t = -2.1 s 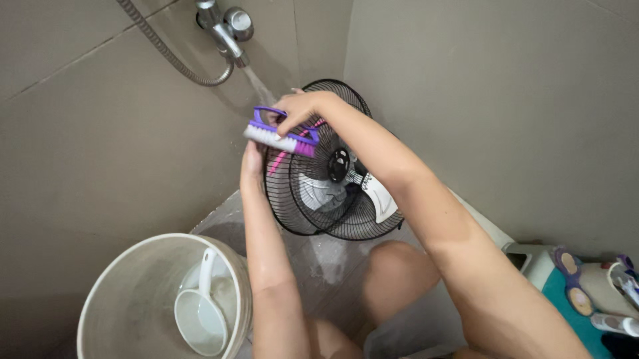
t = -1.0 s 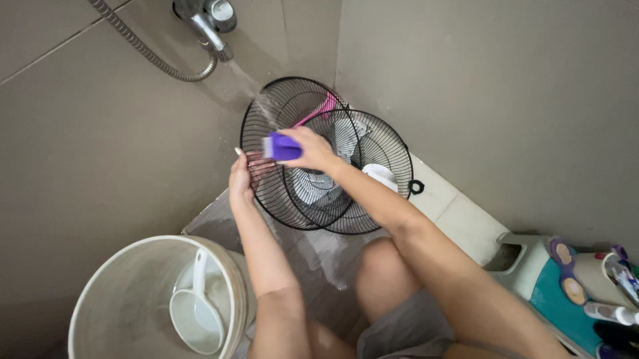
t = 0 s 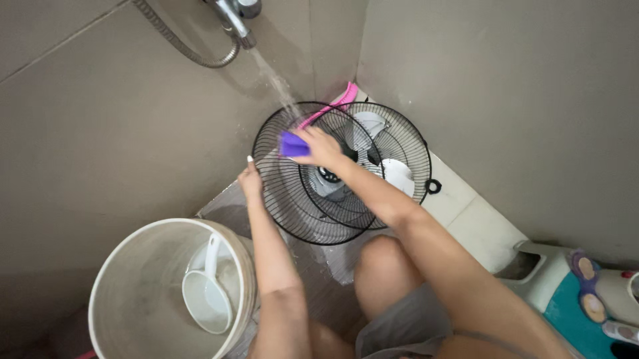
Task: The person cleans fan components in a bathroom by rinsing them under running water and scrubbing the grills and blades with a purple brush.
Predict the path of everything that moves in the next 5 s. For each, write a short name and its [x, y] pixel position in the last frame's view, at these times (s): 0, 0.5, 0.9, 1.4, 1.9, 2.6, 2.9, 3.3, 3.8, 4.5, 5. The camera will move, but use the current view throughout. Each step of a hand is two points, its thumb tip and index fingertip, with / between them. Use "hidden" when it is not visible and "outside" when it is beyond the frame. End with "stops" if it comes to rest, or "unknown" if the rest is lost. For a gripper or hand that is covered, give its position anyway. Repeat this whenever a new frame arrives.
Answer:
purple scrub brush: [295, 145] [310, 147] [302, 151] [261, 113] [328, 168] [314, 163] [310, 163] [299, 156] [295, 155] [295, 183] [321, 170]
black wire fan grill: [318, 173] [315, 171] [312, 173] [310, 180] [313, 185] [317, 187] [323, 180] stops
left hand: [249, 155]/[258, 173] [248, 148]/[254, 165] [247, 149]/[252, 164] [242, 160]/[250, 176] [241, 171]/[246, 184] [245, 176]/[252, 189] [251, 169]/[260, 179] [254, 167]/[261, 177] [256, 171]/[262, 181] [254, 164]/[263, 175] [249, 163]/[261, 171]
right hand: [297, 162]/[293, 132] [309, 162]/[301, 133] [309, 168]/[294, 139] [262, 132]/[263, 96] [330, 178]/[315, 152] [319, 176]/[298, 152] [315, 175]/[296, 150] [306, 171]/[290, 142] [301, 172]/[284, 143] [311, 189]/[287, 169] [331, 177]/[307, 159]

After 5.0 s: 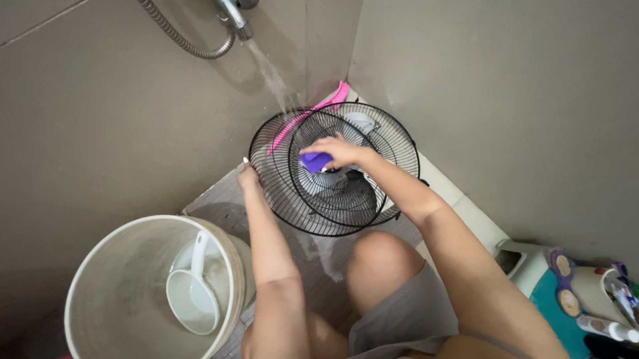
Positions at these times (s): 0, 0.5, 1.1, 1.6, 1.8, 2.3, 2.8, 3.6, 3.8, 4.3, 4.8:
purple scrub brush: [316, 162] [278, 116] [344, 130] [331, 157] [325, 141] [290, 92] [297, 138] [324, 174] [332, 150] [292, 152] [305, 153]
black wire fan grill: [318, 172] [320, 167] [330, 154] [320, 148] [306, 145] [305, 160] [299, 161] [302, 183] [300, 184] [308, 181] [312, 178]
left hand: [241, 155]/[253, 164] [251, 149]/[274, 142] [253, 113]/[280, 105] [242, 114]/[276, 110] [238, 143]/[276, 111] [245, 129]/[258, 133] [234, 135]/[239, 146] [228, 171]/[228, 186] [226, 171]/[229, 183] [234, 174]/[237, 185] [240, 172]/[243, 181]
right hand: [325, 169]/[302, 150] [283, 126]/[272, 92] [340, 116]/[339, 122] [328, 149]/[328, 145] [327, 129]/[318, 128] [286, 109]/[297, 84] [298, 150]/[293, 117] [330, 184]/[315, 161] [334, 165]/[321, 143] [298, 164]/[282, 140] [312, 164]/[290, 144]

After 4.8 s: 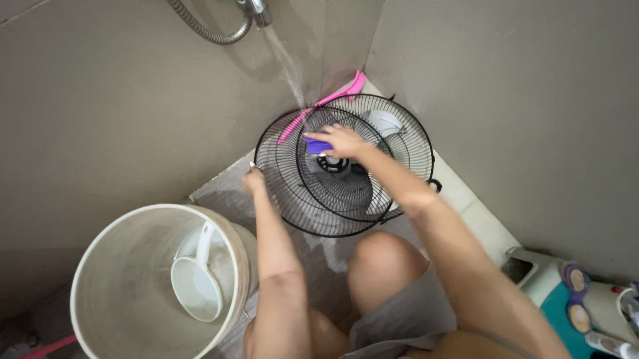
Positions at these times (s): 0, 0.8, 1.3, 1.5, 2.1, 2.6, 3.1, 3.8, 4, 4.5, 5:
purple scrub brush: [318, 147] [329, 99] [320, 102] [305, 117] [301, 115] [292, 109] [337, 133] [300, 89] [290, 89] [271, 86] [299, 111]
black wire fan grill: [323, 172] [345, 133] [233, 113] [203, 132] [145, 181] [132, 190] stops
white three-blade fan propeller: [366, 158] [366, 158] [366, 158] [366, 158] [366, 158] [366, 158] [360, 160] [338, 130] [321, 134] [313, 146] [319, 147]
left hand: [251, 160]/[254, 170] [272, 115]/[279, 123] [183, 71]/[180, 97] [172, 93]/[159, 112] [103, 172]/[92, 168] [204, 140]/[195, 130] [349, 175]/[349, 155] [332, 143]/[324, 137] [326, 143]/[321, 141] [321, 155]/[324, 148] [330, 153]/[311, 138]
right hand: [325, 158]/[304, 136] [324, 106]/[317, 62] [308, 97]/[313, 65] [294, 112]/[299, 82] [288, 114]/[298, 79] [279, 109]/[291, 71] [328, 135]/[332, 104] [287, 92]/[293, 48] [272, 82]/[278, 40] [270, 101]/[270, 55] [308, 125]/[293, 87]

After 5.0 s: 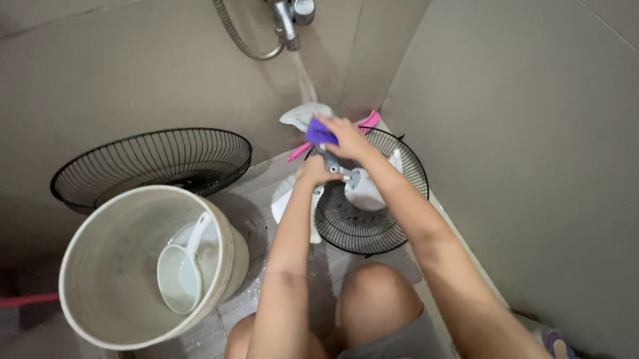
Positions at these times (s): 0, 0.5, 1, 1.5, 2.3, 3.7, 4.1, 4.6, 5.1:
purple scrub brush: [321, 133] [322, 140] [314, 121] [325, 118] [324, 120] [326, 141] [331, 145] [327, 148] [319, 158]
white three-blade fan propeller: [332, 170] [326, 178] [330, 180] [324, 177] [332, 181] [316, 160] [302, 164] [295, 165] [298, 150]
left hand: [341, 178]/[326, 161] [335, 191]/[315, 176] [341, 197]/[324, 184] [335, 191]/[316, 179] [345, 190]/[326, 184] [329, 170]/[310, 167] [306, 173]/[288, 167] [296, 175]/[280, 167] [301, 161]/[282, 161]
right hand: [326, 147]/[321, 111] [329, 152]/[322, 122] [319, 137]/[321, 110] [321, 137]/[330, 108] [324, 135]/[331, 103] [325, 159]/[330, 125] [327, 157]/[336, 128] [322, 159]/[338, 133] [317, 163]/[338, 140]

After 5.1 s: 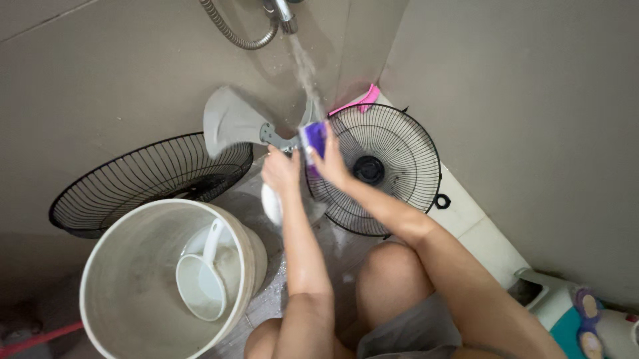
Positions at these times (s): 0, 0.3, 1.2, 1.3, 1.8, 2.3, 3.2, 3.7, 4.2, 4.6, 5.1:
purple scrub brush: [315, 145] [326, 129] [337, 108] [328, 119] [335, 145] [342, 155] [316, 145] [318, 149] [333, 153] [327, 140] [349, 116]
white three-blade fan propeller: [293, 147] [305, 142] [305, 142] [302, 140] [320, 130] [314, 137] [286, 156] [286, 155] [293, 151] [298, 151] [304, 144]
left hand: [296, 152]/[277, 154] [313, 139]/[298, 147] [304, 140]/[298, 150] [302, 136]/[296, 146] [310, 129]/[319, 130] [306, 140]/[323, 128] [270, 155]/[285, 143] [266, 156]/[283, 141] [272, 153]/[291, 140] [279, 151]/[296, 138] [285, 136]/[305, 131]
right hand: [313, 149]/[332, 122] [327, 137]/[347, 109] [330, 119]/[344, 91] [324, 127]/[341, 99] [336, 157]/[350, 125] [343, 166]/[360, 137] [319, 155]/[329, 122] [320, 159]/[331, 128] [335, 169]/[336, 145] [328, 157]/[330, 125] [343, 130]/[361, 97]

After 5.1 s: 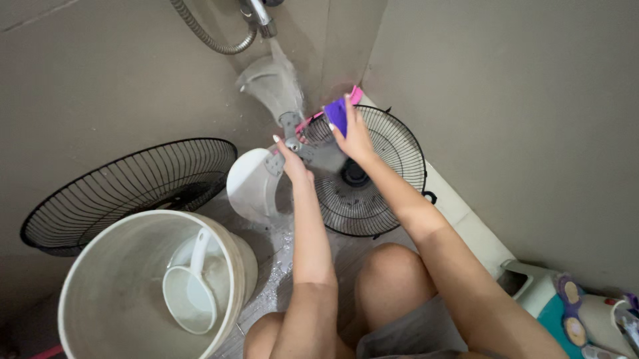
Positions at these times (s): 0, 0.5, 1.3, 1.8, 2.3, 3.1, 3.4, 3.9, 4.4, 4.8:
purple scrub brush: [336, 117] [347, 102] [312, 163] [298, 119] [306, 125] [303, 111] [320, 97] [316, 155] [307, 151] [322, 163]
white three-blade fan propeller: [294, 146] [310, 153] [320, 161] [322, 156] [331, 152] [338, 165] [342, 162] [342, 139] [353, 141] [348, 137]
left hand: [274, 139]/[294, 133] [303, 141]/[313, 145] [279, 129]/[305, 126] [293, 138]/[295, 130] [278, 143]/[294, 133] [297, 140]/[307, 133] [294, 140]/[308, 132] [275, 141]/[293, 131] [272, 142]/[297, 126] [292, 135]/[304, 125]
right hand: [332, 130]/[347, 97] [346, 99]/[350, 81] [314, 172]/[313, 142] [294, 116]/[306, 90] [305, 136]/[315, 103] [300, 127]/[305, 90] [310, 105]/[325, 70] [317, 169]/[312, 141] [310, 170]/[300, 145] [329, 179]/[315, 159]

